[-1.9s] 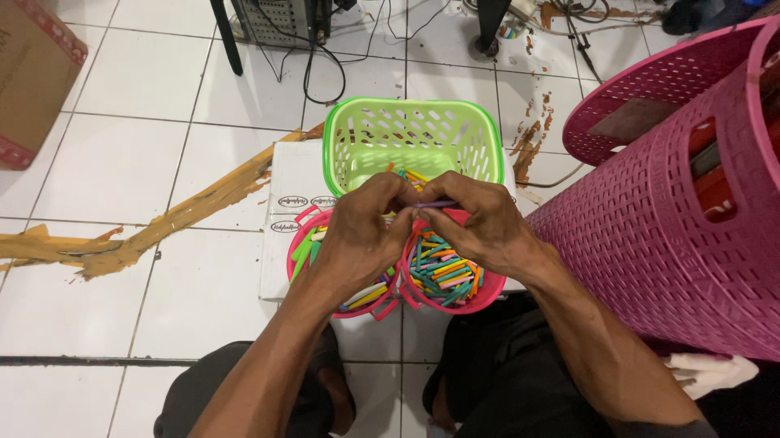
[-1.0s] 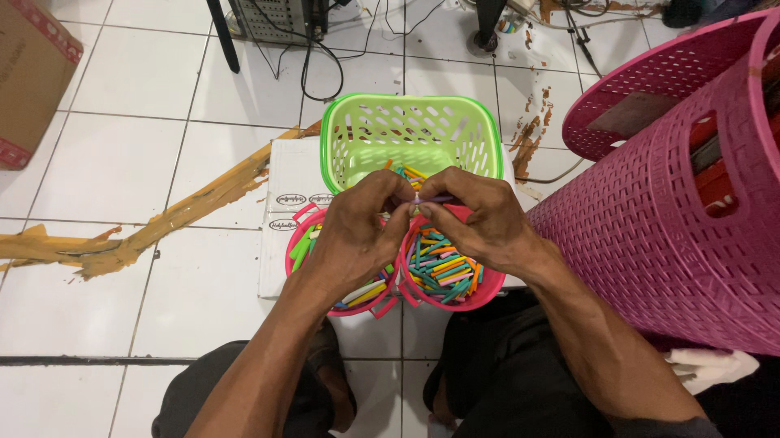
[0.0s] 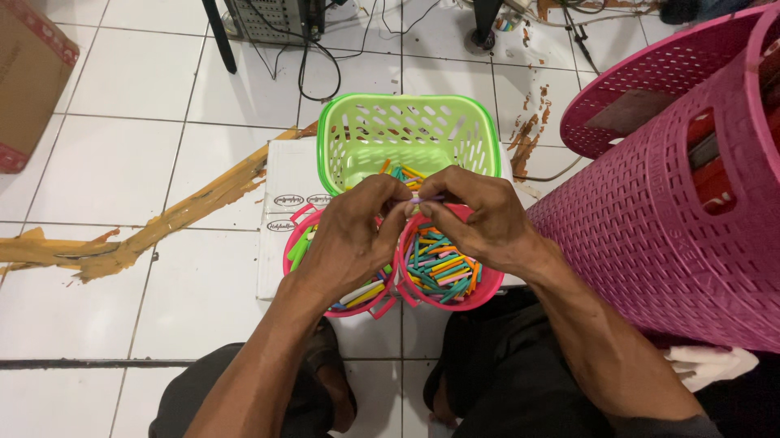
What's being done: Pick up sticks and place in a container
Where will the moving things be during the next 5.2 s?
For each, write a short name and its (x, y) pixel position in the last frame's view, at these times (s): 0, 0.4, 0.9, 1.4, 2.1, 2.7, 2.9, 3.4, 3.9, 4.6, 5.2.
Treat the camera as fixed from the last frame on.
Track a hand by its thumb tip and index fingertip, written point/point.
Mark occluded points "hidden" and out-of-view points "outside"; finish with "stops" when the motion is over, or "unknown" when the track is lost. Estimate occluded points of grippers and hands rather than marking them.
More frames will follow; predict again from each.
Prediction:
light purple stick: (425, 201) (416, 200) (413, 199) (406, 197) (417, 205) (414, 219) (419, 226) (427, 239) hidden hidden hidden
left hand: (407, 207)/(411, 202) (400, 208)/(406, 202) (398, 208)/(408, 200) (392, 204)/(400, 195) (400, 212)/(404, 206) (403, 220)/(396, 221) (398, 215)/(392, 218) (394, 217)/(387, 222) (393, 219)/(381, 221) (370, 225)/(364, 221) (347, 224)/(352, 208)
right hand: (428, 204)/(419, 198) (433, 201)/(422, 197) (432, 199)/(422, 197) (430, 201)/(419, 195) (419, 211)/(411, 204) (423, 215)/(422, 218) (435, 229)/(436, 233) (452, 244)/(443, 240) (451, 231)/(441, 227) (459, 255)/(453, 261) (410, 177)/(402, 181)

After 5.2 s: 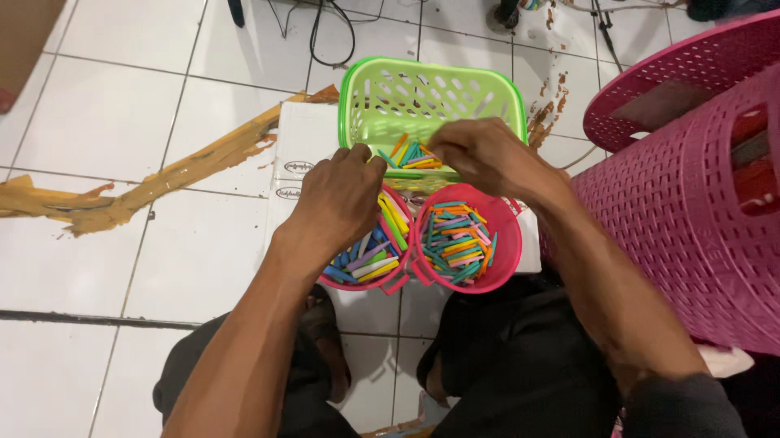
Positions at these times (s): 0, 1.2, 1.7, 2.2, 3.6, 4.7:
orange stick: (399, 146) hidden hidden (468, 185) (463, 196) (443, 211)
left hand: (365, 196)/(371, 180) (355, 197)/(367, 179) (407, 181)/(411, 145) (447, 194)/(445, 185) (449, 208)/(442, 203) (422, 209)/(408, 202)
right hand: (438, 152)/(429, 155) (415, 154)/(412, 154) (449, 166)/(438, 165) (462, 190)/(459, 179) (470, 198)/(472, 199) (469, 218)/(458, 212)

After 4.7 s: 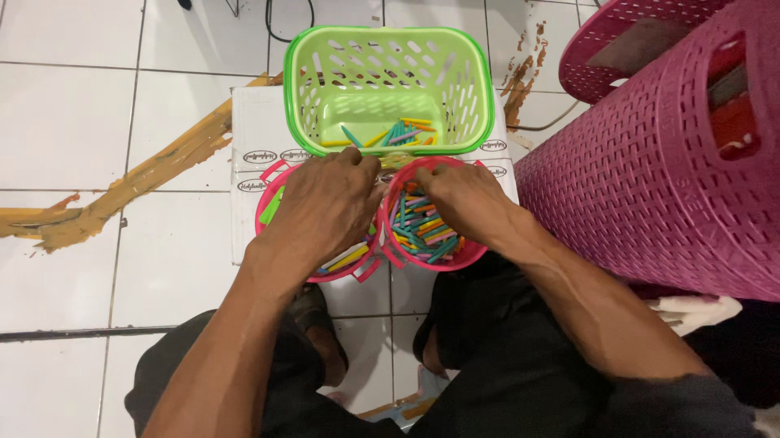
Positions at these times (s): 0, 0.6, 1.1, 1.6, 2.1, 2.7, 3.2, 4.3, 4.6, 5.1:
teal stick: (351, 136) (351, 136) (351, 136) (351, 136) (358, 124) (371, 104) (392, 136) (419, 154) (407, 156) (422, 146)
left hand: (380, 188)/(367, 181) (369, 194)/(355, 184) (346, 186)/(342, 181) (320, 185)/(327, 162) (320, 183)/(328, 161) (334, 163)/(336, 136) (378, 153)/(373, 144) (402, 167)/(409, 154) (406, 172)/(409, 154) (408, 163)/(408, 155)
right hand: (440, 191)/(428, 186) (438, 195)/(426, 191) (420, 178)/(397, 177) (361, 135)/(339, 133) (361, 142)/(361, 146) (381, 106)/(370, 97) (419, 154)/(401, 126) (421, 159)/(415, 148) (426, 159)/(416, 147) (419, 162)/(413, 141)

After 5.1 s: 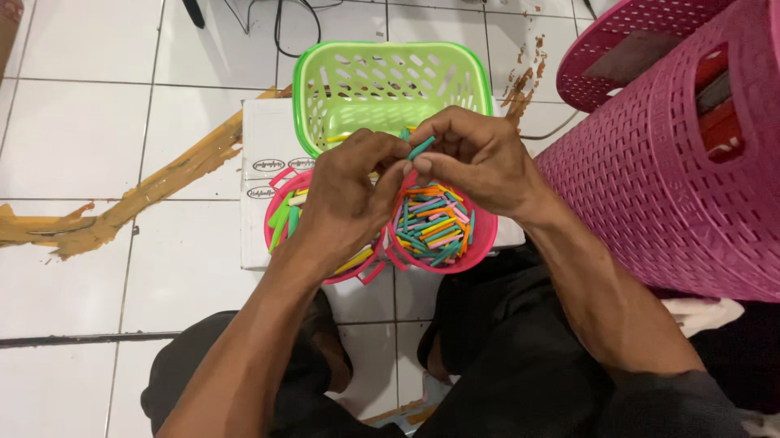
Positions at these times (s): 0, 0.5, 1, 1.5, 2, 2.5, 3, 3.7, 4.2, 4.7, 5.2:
teal stick: (420, 148) (414, 193) hidden hidden hidden hidden hidden hidden hidden hidden hidden
left hand: (407, 164)/(408, 157) (421, 169)/(408, 151) (390, 170)/(379, 153) (378, 172)/(366, 160) (328, 170)/(321, 156) (338, 194)/(345, 165) (342, 184)/(348, 171) (343, 186)/(348, 170) (349, 182)/(350, 168) (356, 174)/(359, 165) (356, 178)/(359, 170)
right hand: (418, 163)/(412, 144) (409, 173)/(403, 169) (425, 250)/(433, 245) (424, 254)/(425, 253) (419, 230)/(416, 236) (403, 119)/(397, 120) (371, 135)/(393, 161) (394, 133)/(385, 138) (381, 134)/(369, 142) (413, 161)/(408, 167) (418, 136)/(402, 137)

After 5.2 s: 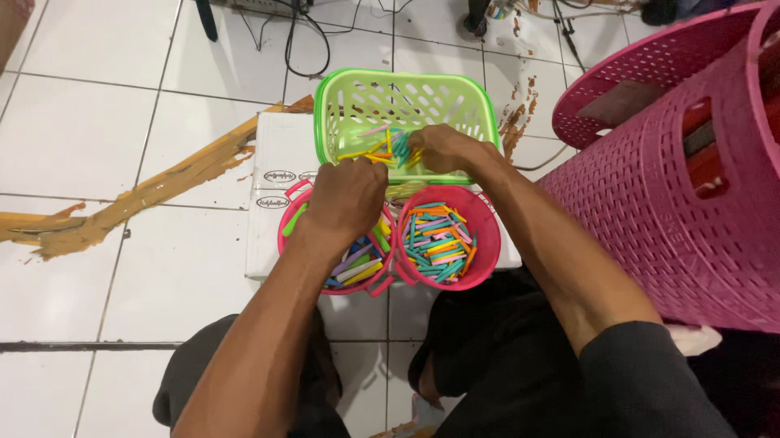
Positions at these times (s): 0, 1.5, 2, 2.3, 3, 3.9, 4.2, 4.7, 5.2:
orange stick: hidden hidden hidden hidden hidden (427, 190) (434, 174) (437, 172) (443, 174)
left hand: (369, 192)/(371, 185) (319, 214)/(312, 197) (319, 194)/(314, 168) (348, 193)/(352, 154) (346, 191)/(350, 171) (417, 191)/(419, 184) (425, 179)/(428, 172) (420, 178)/(418, 174) (432, 183)/(431, 184)
right hand: (426, 158)/(409, 158) (455, 188)/(450, 184) (453, 181)/(453, 187) (415, 161)/(413, 165) (376, 150)/(379, 150) (437, 198)/(445, 205) (437, 179)/(432, 177) (445, 175)/(442, 170) (451, 178)/(444, 168)

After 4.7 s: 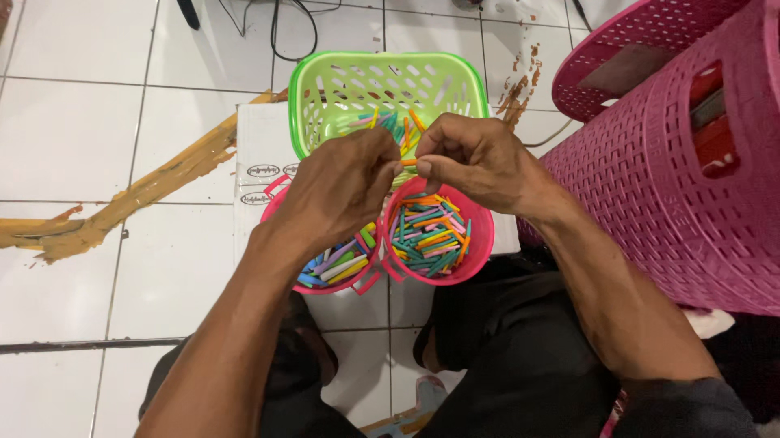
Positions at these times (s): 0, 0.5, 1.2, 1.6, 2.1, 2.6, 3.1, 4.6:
left hand: (391, 170)/(390, 165) (404, 175)/(404, 175) (376, 192)/(375, 181) (363, 192)/(359, 188) (345, 186)/(341, 183) (333, 192)/(341, 172) (326, 201)/(336, 176) (328, 192)/(336, 174)
right hand: (417, 166)/(415, 160) (422, 169)/(415, 158) (441, 201)/(436, 204) (439, 203)/(440, 209) (442, 211)/(445, 217) (381, 147)/(373, 148) (346, 167)/(347, 172) (357, 144)/(355, 146)

